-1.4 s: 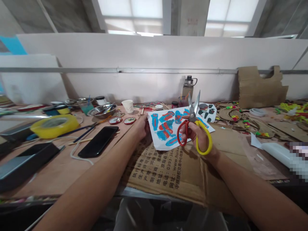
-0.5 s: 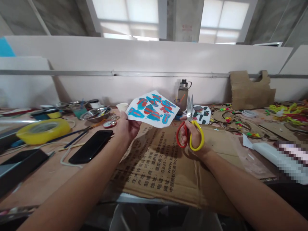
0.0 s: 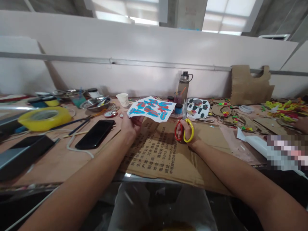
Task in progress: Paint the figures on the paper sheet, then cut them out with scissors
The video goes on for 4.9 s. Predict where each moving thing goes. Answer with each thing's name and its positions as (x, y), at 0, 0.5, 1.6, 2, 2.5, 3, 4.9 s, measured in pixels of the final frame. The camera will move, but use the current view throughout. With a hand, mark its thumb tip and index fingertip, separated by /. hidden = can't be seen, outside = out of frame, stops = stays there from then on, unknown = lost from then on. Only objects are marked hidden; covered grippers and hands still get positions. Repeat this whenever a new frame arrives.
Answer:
white paper sheet with blue and red painted figures: (152, 109) (156, 121) (156, 121) (157, 115) (159, 106) (158, 111) (153, 84)
scissors with red and yellow handles: (184, 120) (186, 120) (182, 113) (184, 110) (184, 109) (179, 111) (188, 117)
brown cardboard sheet with printed Chinese text: (178, 153) (171, 152) stops
left hand: (127, 108)/(135, 102) (126, 128)/(121, 127) unknown
right hand: (179, 119)/(179, 121) (179, 119)/(180, 119) (176, 110)/(175, 112) (180, 107)/(177, 109) (177, 108)/(177, 106) (173, 111)/(171, 107) (177, 120)/(182, 116)

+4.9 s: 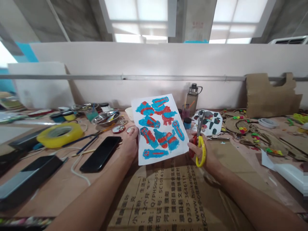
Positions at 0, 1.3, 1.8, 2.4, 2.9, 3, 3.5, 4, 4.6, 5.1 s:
white paper sheet with blue and red painted figures: (159, 128) (161, 127) (164, 129) (167, 133) (176, 132) (177, 132) (173, 130) (174, 131) (172, 131) (169, 129)
scissors with red and yellow handles: (199, 138) (206, 135) (208, 135) (205, 139) (211, 140) (210, 140) (206, 141) (205, 141) (200, 138) (191, 155)
left hand: (141, 125)/(141, 126) (140, 125)/(145, 120) (140, 124)/(150, 121) (139, 124)/(154, 123) (153, 129)/(165, 129) (162, 136)/(168, 134) (150, 127)/(157, 126) (165, 149)/(167, 138) (159, 145)/(161, 136) (159, 146)/(160, 139)
right hand: (187, 142)/(192, 136) (192, 138)/(199, 130) (196, 138)/(202, 131) (193, 141)/(199, 135) (198, 138)/(203, 136) unknown

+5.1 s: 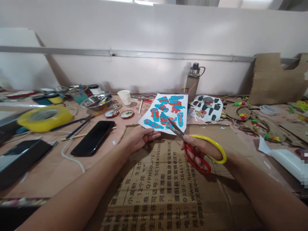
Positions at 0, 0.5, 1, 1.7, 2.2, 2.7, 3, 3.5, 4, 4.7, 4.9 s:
left hand: (155, 132)/(156, 124) (154, 129)/(155, 125) (158, 131)/(159, 126) (158, 129)/(158, 123) (161, 130)/(162, 125) (161, 130)/(162, 127) (161, 131)/(162, 127) (162, 131)/(163, 126) (161, 133)/(163, 128) stops
right hand: (182, 134)/(181, 150) (176, 143)/(183, 158) (175, 139)/(181, 154) (173, 142)/(179, 153) (176, 140)/(181, 152) (175, 140)/(178, 153) (176, 139)/(176, 153) (175, 140)/(177, 153) (175, 140)/(178, 153) stops

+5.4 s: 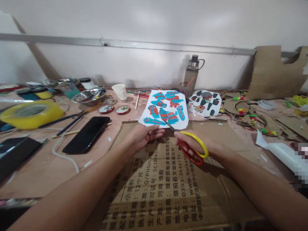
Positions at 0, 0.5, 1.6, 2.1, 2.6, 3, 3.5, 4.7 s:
left hand: (158, 129)/(160, 124) (158, 129)/(160, 123) (155, 132)/(156, 127) (153, 133)/(156, 127) (154, 133)/(156, 127) (153, 128)/(154, 123) unknown
right hand: (172, 134)/(176, 146) (172, 134)/(176, 146) (170, 135)/(177, 147) (169, 135)/(175, 146) (168, 137)/(173, 147) (167, 137)/(174, 147) (165, 140)/(177, 148) (171, 136)/(176, 150)

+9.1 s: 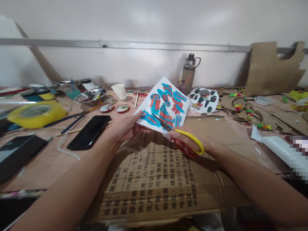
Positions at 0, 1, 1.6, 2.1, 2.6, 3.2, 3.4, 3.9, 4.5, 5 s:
white paper sheet with blue and red painted figures: (164, 105) (165, 107) (164, 107) (165, 106) (165, 107) (169, 108) (170, 112) (169, 116) (167, 119) (166, 121)
scissors with red and yellow handles: (176, 133) (176, 134) (174, 134) (173, 134) (173, 133) (173, 133) (172, 133) (170, 132) stops
left hand: (147, 113)/(151, 113) (150, 115)/(154, 111) (148, 113)/(152, 115) (149, 115)/(154, 117) (151, 116)/(155, 120) (153, 121)/(154, 131) (153, 121)/(154, 130) (154, 123)/(154, 137) (146, 123)/(150, 141) (147, 124)/(149, 142)

